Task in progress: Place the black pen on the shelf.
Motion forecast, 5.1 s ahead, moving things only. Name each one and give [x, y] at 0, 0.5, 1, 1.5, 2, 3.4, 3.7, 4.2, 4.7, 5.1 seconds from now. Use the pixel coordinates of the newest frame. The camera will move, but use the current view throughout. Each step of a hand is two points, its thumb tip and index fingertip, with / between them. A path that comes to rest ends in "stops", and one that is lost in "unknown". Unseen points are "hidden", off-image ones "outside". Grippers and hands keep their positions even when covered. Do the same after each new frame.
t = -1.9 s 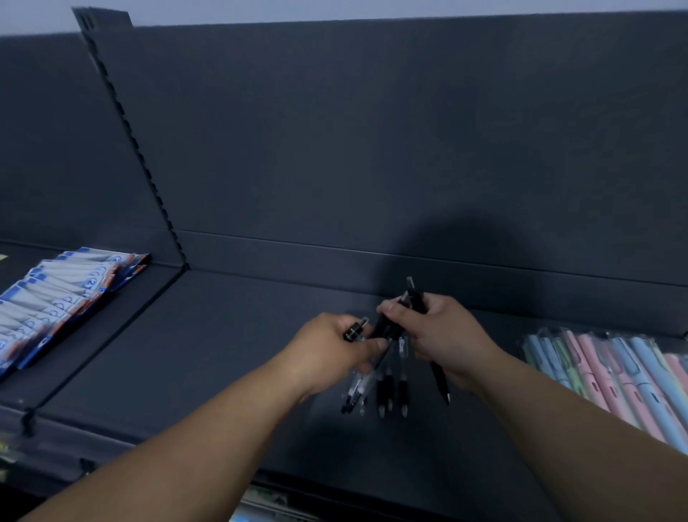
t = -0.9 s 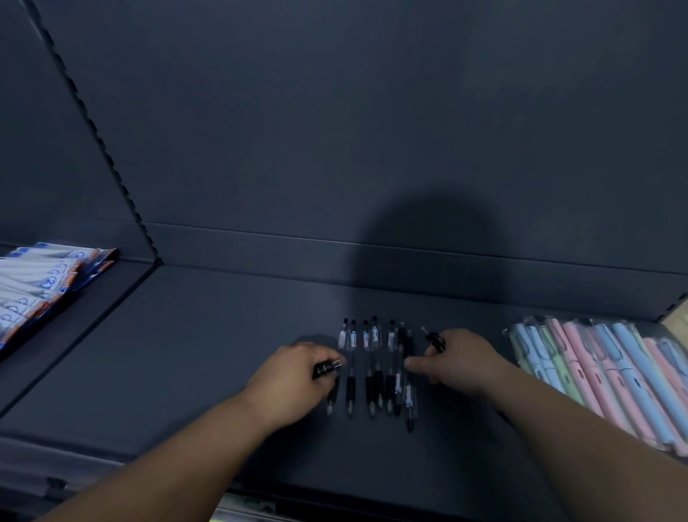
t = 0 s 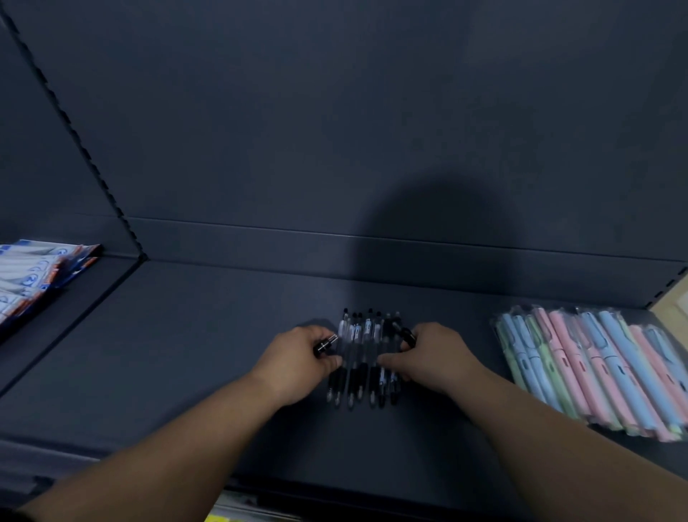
black ballpoint pen: [323, 347] [324, 349] [321, 350] [325, 352] [327, 355] [215, 391] [152, 353] [181, 340] [168, 336] [168, 336]
black ballpoint pen: [406, 336] [428, 328] [434, 355] [420, 338] [416, 340] [378, 343] [256, 350] [185, 339] [176, 335] [176, 335]
clear gel pen with black grip: [391, 364] [416, 349] [401, 367] [388, 366] [397, 362] hidden hidden hidden hidden hidden
left hand: [339, 358]/[339, 346] [342, 358]/[338, 333] [341, 358]/[333, 341] [344, 359]/[335, 337] [350, 369]/[339, 341] [248, 293]/[258, 302] [171, 322]/[179, 315] [179, 334]/[195, 302] [139, 346]/[155, 312] outside
right hand: [376, 356]/[405, 356] [415, 353]/[432, 353] [426, 354]/[402, 346] [410, 340]/[390, 314] [399, 353]/[413, 300] [336, 290]/[340, 320] [238, 344]/[246, 305] [181, 344]/[204, 311] [183, 342]/[195, 319] [21, 455]/[34, 405]

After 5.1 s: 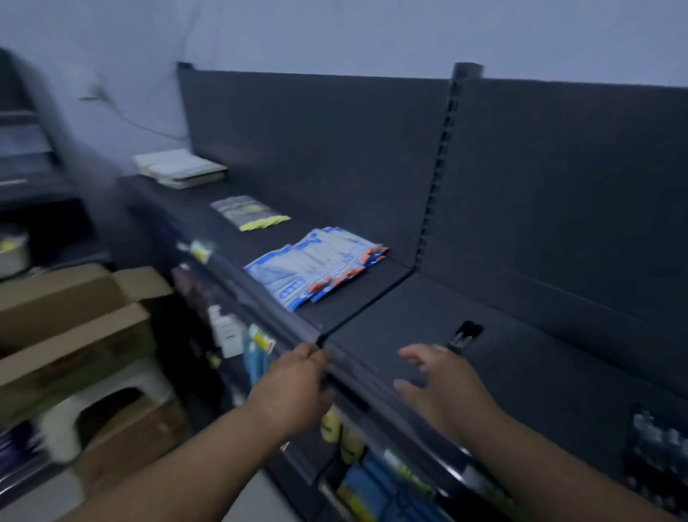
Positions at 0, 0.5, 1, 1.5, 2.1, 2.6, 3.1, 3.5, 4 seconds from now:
bunch of black ballpoint pens: hidden hidden hidden hidden hidden hidden [60, 349] [49, 329] [40, 304]
light blue fountain pen: hidden hidden hidden [79, 346] [79, 346] [79, 346] [81, 342] [63, 328] [54, 301]
bunch of pastel fountain pens: hidden hidden hidden hidden [80, 324] [105, 347] [109, 340] [99, 315] [100, 278]
black ballpoint pen: hidden hidden hidden hidden hidden hidden hidden [74, 324] [82, 273]
left hand: [335, 382]/[338, 342] outside outside outside [41, 338]/[29, 330] [74, 348]/[60, 343] [65, 351]/[62, 352] [61, 327]/[50, 334] [53, 300]/[46, 306]
right hand: [394, 376]/[396, 346] outside/[271, 481] [28, 511]/[63, 455] [53, 326]/[69, 305] [78, 318]/[86, 311] [103, 350]/[106, 344] [102, 346]/[106, 342] [80, 324]/[86, 320] [86, 276]/[85, 276]

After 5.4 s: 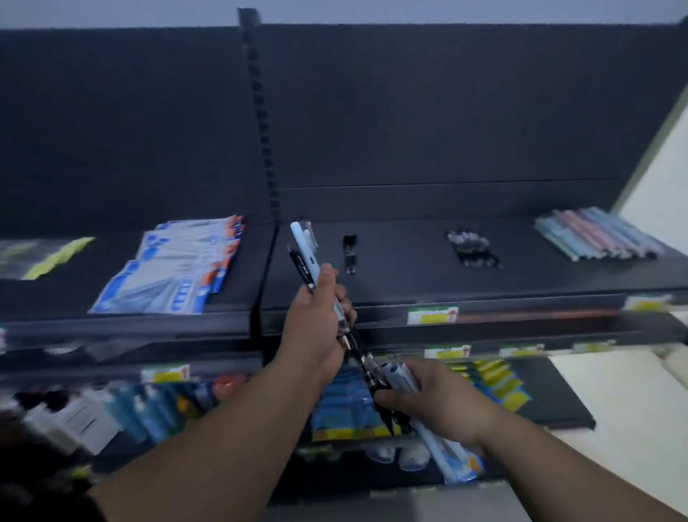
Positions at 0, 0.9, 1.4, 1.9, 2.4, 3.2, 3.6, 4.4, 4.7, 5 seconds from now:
bunch of black ballpoint pens: [312, 288] [355, 215] [341, 226] [313, 244] [329, 246] [340, 228] [345, 228] [339, 256] [342, 252] [347, 249]
light blue fountain pen: [315, 269] [356, 204] [340, 224] [315, 233] [330, 236] [349, 227] [353, 247] [385, 267] [391, 267] [421, 254]
bunch of pastel fountain pens: [421, 420] [440, 235] [405, 248] [405, 227] [389, 233] [384, 234] [382, 237] [403, 252] [410, 252] [441, 239]
black ballpoint pen: [374, 379] [401, 218] [369, 229] [376, 250] [361, 253] stops
clear gel pen with black grip: hidden [371, 183] [351, 196] hidden hidden hidden [358, 206] [377, 243] [384, 242] [417, 227]
left hand: [327, 267]/[339, 276] [371, 200]/[367, 214] [359, 218]/[355, 222] [326, 240]/[317, 241] [338, 244]/[330, 246] [348, 219]/[348, 236] [355, 224]/[360, 233] [340, 251]/[335, 245] [349, 241]/[342, 235] [419, 227]/[416, 224]
right hand: [372, 392]/[392, 400] [409, 231]/[423, 229] [369, 238]/[370, 240] [391, 241]/[377, 245] [376, 234]/[375, 233] [352, 207]/[355, 219] [354, 219]/[357, 222] [374, 237]/[378, 239] [381, 235]/[383, 238] [410, 219]/[410, 228]

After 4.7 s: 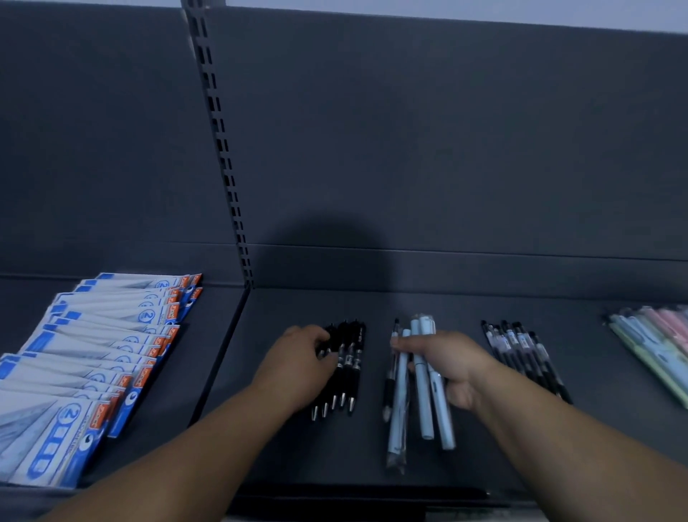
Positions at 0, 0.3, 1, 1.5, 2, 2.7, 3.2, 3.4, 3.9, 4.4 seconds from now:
light blue fountain pen: [400, 398] [447, 391] [575, 373] [575, 388] [618, 350] [681, 364] [646, 357] [640, 356] [649, 360] [645, 336]
bunch of pastel fountain pens: [431, 380] [481, 373] [620, 363] [626, 377] [678, 404] outside outside outside outside outside
clear gel pen with black grip: [391, 371] [449, 364] [501, 365] [532, 344] hidden hidden hidden hidden hidden hidden
left hand: [339, 348]/[330, 331] [451, 354]/[445, 341] [491, 354]/[477, 342] [616, 382]/[600, 369] [646, 364]/[644, 358] outside outside/[678, 335] [687, 354]/[657, 320] outside/[669, 324] outside
right hand: [388, 347]/[391, 348] [436, 334]/[435, 342] [586, 319]/[581, 329] [591, 328]/[591, 339] [646, 329]/[631, 352] outside outside outside outside outside

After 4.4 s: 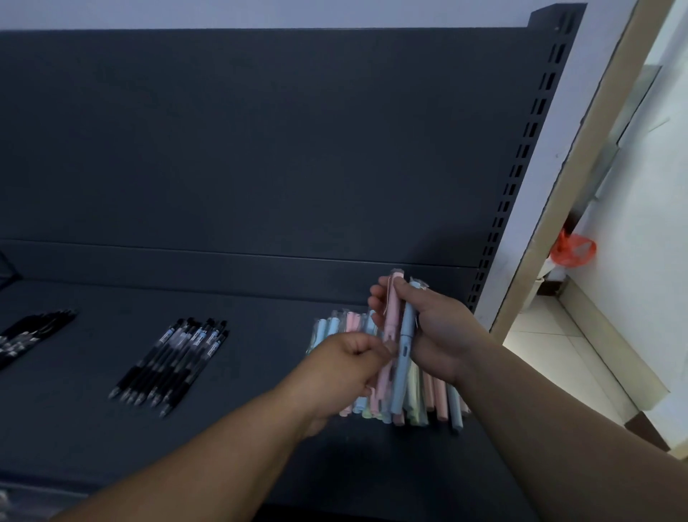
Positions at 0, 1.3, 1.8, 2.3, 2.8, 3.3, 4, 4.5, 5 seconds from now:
bunch of pastel fountain pens: [397, 344] [382, 362] [382, 362] hidden hidden hidden hidden hidden hidden
left hand: [396, 343]/[400, 367] [374, 423]/[350, 330] [344, 406]/[320, 333] outside unknown
right hand: [393, 279]/[375, 283] [384, 417]/[408, 327] [372, 376]/[394, 316] outside/[8, 444] outside outside outside outside outside

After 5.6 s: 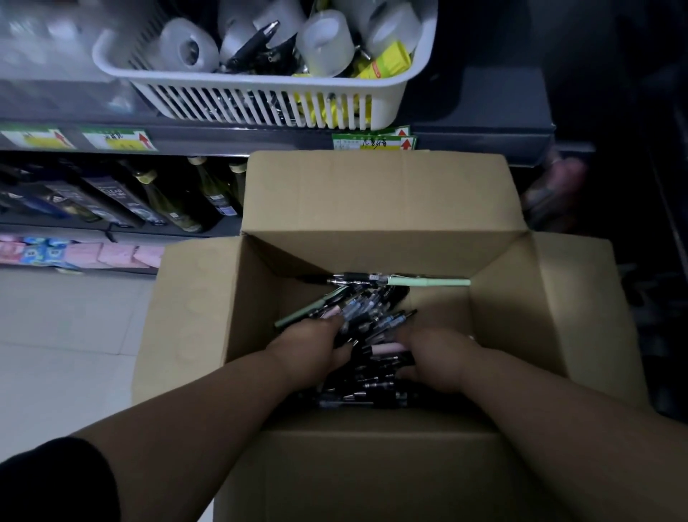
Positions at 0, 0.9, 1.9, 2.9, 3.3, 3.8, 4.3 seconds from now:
bunch of black ballpoint pens: [387, 364] [510, 315] hidden hidden hidden hidden hidden
pink fountain pen: [391, 349] [552, 285] hidden hidden hidden hidden hidden
left hand: [353, 338]/[344, 315] [423, 256]/[411, 271] unknown
right hand: [393, 370]/[386, 338] [500, 261]/[490, 274] unknown

